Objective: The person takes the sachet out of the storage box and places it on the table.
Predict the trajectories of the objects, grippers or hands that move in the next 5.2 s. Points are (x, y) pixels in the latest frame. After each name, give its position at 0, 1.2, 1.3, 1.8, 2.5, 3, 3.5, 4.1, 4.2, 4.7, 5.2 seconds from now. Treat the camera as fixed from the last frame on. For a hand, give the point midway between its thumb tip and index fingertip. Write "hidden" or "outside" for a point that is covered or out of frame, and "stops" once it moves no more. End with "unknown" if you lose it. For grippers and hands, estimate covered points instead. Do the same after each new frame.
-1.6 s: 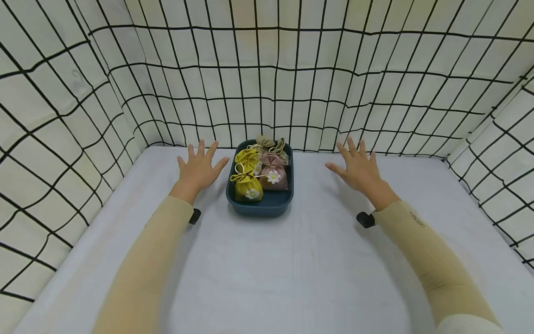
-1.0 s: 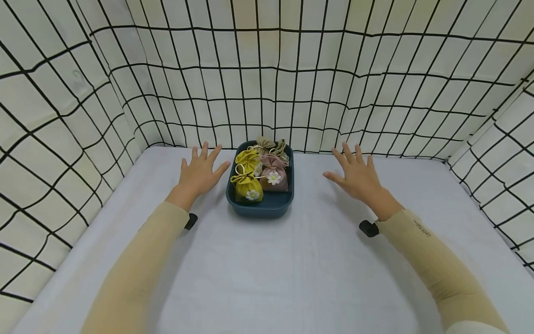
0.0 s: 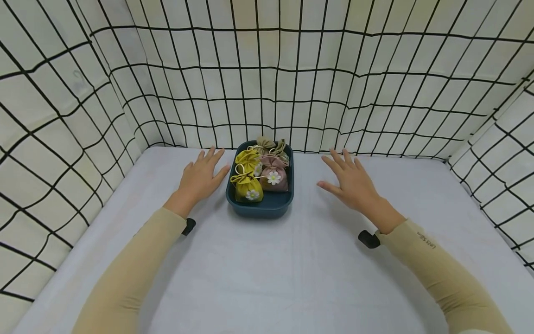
right hand: (309, 170) (286, 174) (284, 174) (278, 170) (273, 161) (270, 163) (267, 163) (263, 165) (264, 165) (262, 165) (264, 171)

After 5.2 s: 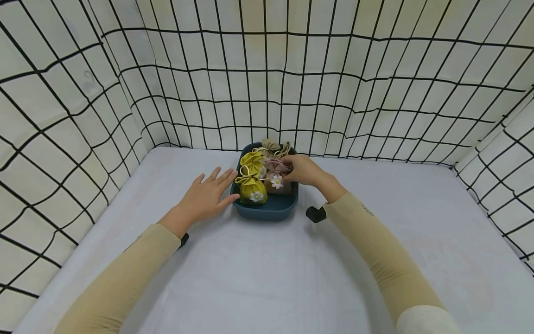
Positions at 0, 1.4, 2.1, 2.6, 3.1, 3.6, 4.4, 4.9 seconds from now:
right hand: (269, 173) (264, 177) (263, 178) (262, 176) (266, 169) (271, 166) (274, 163) (280, 165)

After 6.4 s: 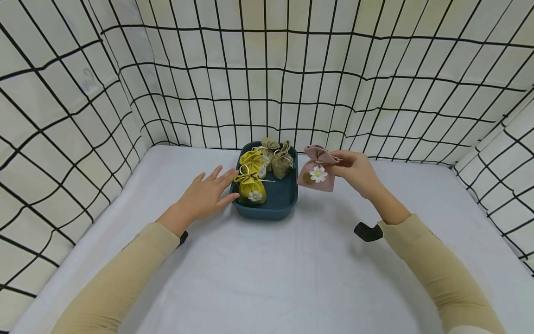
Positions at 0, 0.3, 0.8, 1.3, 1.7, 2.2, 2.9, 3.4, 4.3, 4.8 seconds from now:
pink sachet with white flower: (317, 173) (328, 171) (347, 172) (365, 172) (373, 172) (380, 172) stops
right hand: (315, 163) (326, 161) (346, 163) (364, 163) (373, 162) stops

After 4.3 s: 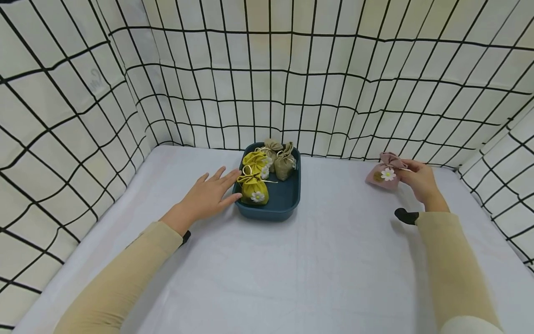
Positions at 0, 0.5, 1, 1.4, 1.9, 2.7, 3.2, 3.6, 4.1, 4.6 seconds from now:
right hand: (381, 166) (380, 165) (382, 167) (385, 170) (391, 170) (396, 154) (388, 153) (363, 158) (334, 163) (304, 172)

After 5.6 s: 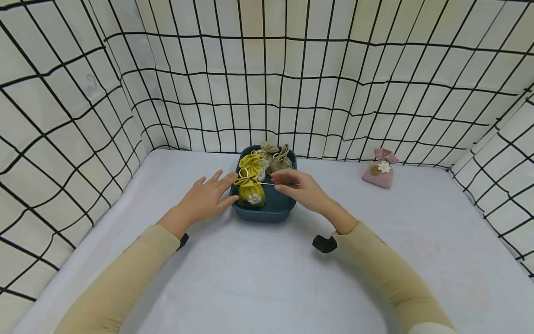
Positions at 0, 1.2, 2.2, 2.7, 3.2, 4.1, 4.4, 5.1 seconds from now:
yellow sachet with white flower: (251, 193) (251, 193) (251, 192) (251, 192) (251, 192) (252, 188) (255, 182) (261, 179)
right hand: (264, 181) (245, 185) (237, 187) (239, 184) (242, 192) (244, 189) (247, 181) (257, 175)

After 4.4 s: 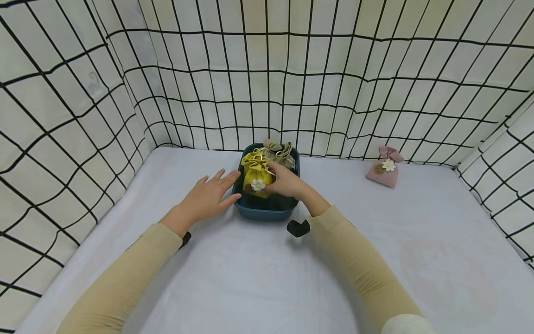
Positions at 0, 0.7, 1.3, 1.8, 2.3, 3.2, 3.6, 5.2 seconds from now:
yellow sachet with white flower: (257, 180) (264, 177) (272, 177) (283, 178) (292, 180) (316, 178) (329, 178) (381, 164)
right hand: (249, 180) (260, 174) (268, 173) (282, 174) (288, 177) (312, 176) (326, 178) (375, 164)

